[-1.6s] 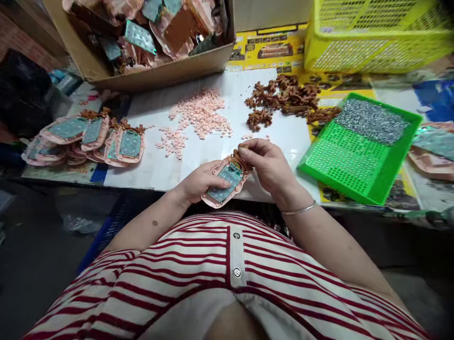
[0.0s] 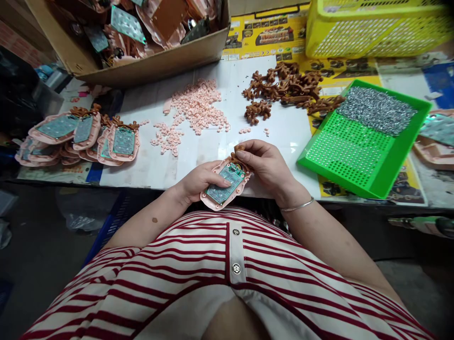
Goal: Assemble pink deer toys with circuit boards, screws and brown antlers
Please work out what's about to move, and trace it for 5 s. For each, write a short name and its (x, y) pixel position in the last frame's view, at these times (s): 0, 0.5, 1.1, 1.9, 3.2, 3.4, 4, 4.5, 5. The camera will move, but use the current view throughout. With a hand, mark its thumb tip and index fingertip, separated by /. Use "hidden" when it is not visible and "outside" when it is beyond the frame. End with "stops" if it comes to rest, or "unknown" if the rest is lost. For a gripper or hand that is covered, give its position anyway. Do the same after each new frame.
pink toy shell with circuit board: (225, 184) (226, 182) (228, 186) (151, 150) (129, 142) (125, 141) stops
brown antlers: (238, 156) (237, 157) (240, 158) (147, 126) hidden hidden hidden (126, 120) (126, 120)
pink toy shell with round speaker: hidden hidden hidden hidden hidden hidden hidden (177, 4) (204, 141)
left hand: (233, 186)/(241, 175) (233, 187)/(234, 169) (236, 189)/(236, 173) (155, 152)/(145, 132) (149, 119)/(136, 101) (165, 38)/(163, 16) (181, 30)/outside (157, 4)/outside (186, 134)/(199, 123)
right hand: (234, 154)/(238, 151) (233, 151)/(237, 152) (234, 160)/(236, 156) (239, 165)/(240, 161) (225, 167)/(223, 174) (226, 166)/(224, 175) (225, 167)/(222, 176) (226, 163)/(226, 172) (214, 131)/(206, 131)

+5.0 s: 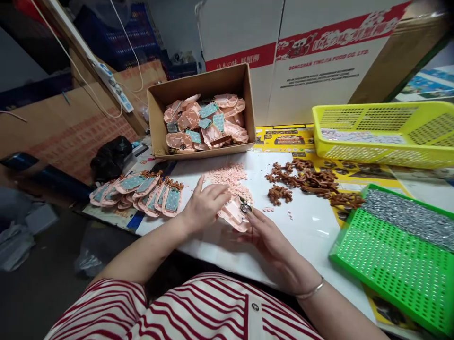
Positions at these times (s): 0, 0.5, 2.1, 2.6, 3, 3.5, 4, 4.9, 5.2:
pink toy shell with round speaker: (234, 213) (237, 215) (225, 236) (248, 249) (252, 243) (258, 245) (252, 237) (243, 224) (238, 225)
teal and brown circuit board: hidden hidden hidden (287, 298) (282, 284) (292, 283) (280, 267) (248, 257) (250, 255)
left hand: (220, 204)/(231, 197) (232, 235)/(237, 207) (219, 262)/(242, 222) (239, 251)/(266, 239) (241, 240)/(270, 242) (248, 248)/(278, 227) unknown
right hand: (245, 211)/(236, 204) (243, 220)/(247, 202) (277, 248)/(270, 236) (270, 241)/(259, 232) (275, 236)/(269, 227) (285, 235)/(275, 228) (280, 231)/(270, 222) (268, 275)/(255, 225) (257, 265)/(252, 225)

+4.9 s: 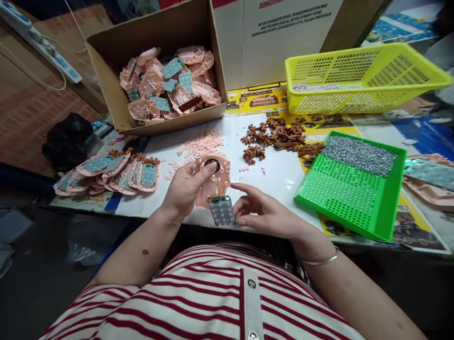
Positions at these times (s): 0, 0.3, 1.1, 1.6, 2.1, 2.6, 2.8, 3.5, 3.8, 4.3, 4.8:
pink toy shell with round speaker: (211, 180) (209, 183) (222, 224) (220, 222) (218, 214) (225, 192) (228, 187) (219, 190) (212, 211) (211, 220) (210, 220)
teal and brown circuit board: (222, 211) (224, 209) (236, 182) (247, 187) (252, 192) (254, 192) (256, 191) (250, 185) (249, 191) (236, 192) (231, 190)
left hand: (220, 163)/(220, 163) (215, 165)/(212, 166) (239, 214)/(235, 203) (236, 209)/(232, 200) (232, 202)/(230, 194) (227, 195)/(231, 185) (224, 193)/(231, 182) (229, 190)/(230, 185) (223, 187)/(228, 200) (221, 198)/(226, 204) (220, 205)/(225, 205)
right hand: (238, 221)/(228, 184) (230, 215)/(226, 184) (232, 181)/(241, 191) (241, 184)/(252, 176) (248, 206)/(251, 188) (249, 195)/(259, 193) (248, 192)/(261, 193) (237, 188)/(251, 185) (236, 193)/(250, 192) (231, 199)/(243, 193) (228, 196)/(238, 186)

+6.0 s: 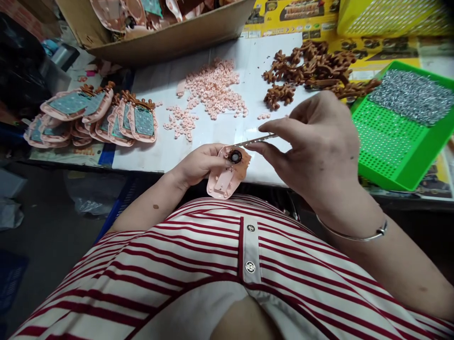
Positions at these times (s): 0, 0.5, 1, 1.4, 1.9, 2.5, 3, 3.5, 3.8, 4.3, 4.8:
pink toy shell with round speaker: (227, 173) (228, 172) (228, 167) (229, 165) (225, 161) (225, 156) (224, 156) (224, 156) (224, 156) (222, 158) (225, 164)
teal and brown circuit board: (257, 140) (242, 148) (244, 143) (253, 147) (239, 156) (232, 158) (231, 158) (231, 157) (231, 157) (225, 157) (227, 167)
left hand: (237, 167)/(241, 161) (236, 162)/(237, 157) (239, 156)/(235, 154) (234, 156)/(238, 143) (230, 154)/(236, 139) (230, 148)/(235, 137) (229, 147)/(233, 136) (229, 148)/(233, 136) (224, 152)/(234, 136) (228, 145)/(230, 142) (230, 156)/(230, 152)
right hand: (251, 138)/(262, 134) (251, 157)/(235, 147) (253, 145)/(241, 132) (254, 139)/(262, 135) (239, 151)/(247, 148) (231, 153)/(239, 150) (231, 154)/(240, 150) (231, 154)/(238, 150) (232, 153)/(240, 151) (232, 163)/(236, 149) (226, 178)/(218, 145)

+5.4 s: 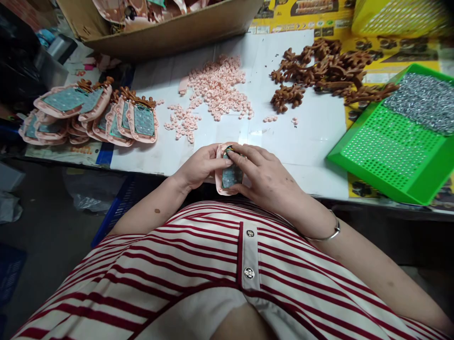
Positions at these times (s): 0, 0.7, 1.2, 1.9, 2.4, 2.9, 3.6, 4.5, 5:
pink toy shell with round speaker: (228, 169) (234, 164) (234, 164) (236, 162) (237, 161) (237, 161) (235, 157) (238, 157) (239, 157)
teal and brown circuit board: (231, 173) (236, 165) (237, 166) (237, 163) (237, 162) (237, 162) (235, 159) (238, 160) (239, 160)
left hand: (235, 165)/(241, 153) (239, 173)/(244, 142) (250, 160)/(247, 142) (250, 156)/(247, 145) (251, 158)/(249, 146) (251, 156)/(248, 145) (248, 151)/(239, 142) (251, 151)/(239, 142) (255, 151)/(242, 143)
right hand: (231, 182)/(223, 153) (235, 179)/(230, 147) (233, 181)/(231, 147) (248, 174)/(242, 145) (245, 174)/(241, 148) (240, 187)/(240, 145) (234, 180)/(244, 149) (246, 157)/(249, 153) (247, 155)/(252, 155)

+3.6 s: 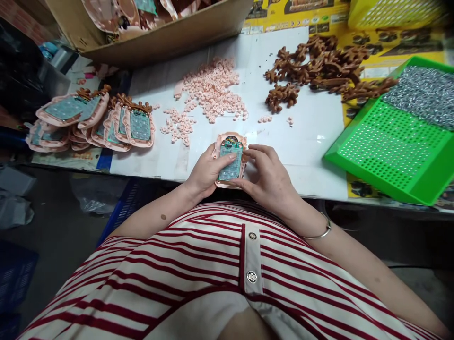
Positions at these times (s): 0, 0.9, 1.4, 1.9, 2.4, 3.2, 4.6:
pink toy shell with round speaker: (229, 160) (232, 160) (233, 160) (234, 161) (234, 160) (233, 164) (223, 171)
teal and brown circuit board: (229, 161) (232, 163) (233, 163) (233, 164) (235, 161) (233, 164) (240, 158)
left hand: (241, 154)/(233, 144) (244, 154)/(233, 145) (247, 153)/(236, 145) (247, 154)/(238, 146) (246, 153)/(243, 147) (234, 130)/(254, 144) (214, 130)/(236, 157)
right hand: (229, 183)/(238, 152) (239, 160)/(244, 156) (240, 157)/(246, 157) (239, 157)/(251, 150) (231, 181)/(238, 146) (230, 183)/(234, 157) (246, 179)/(238, 155)

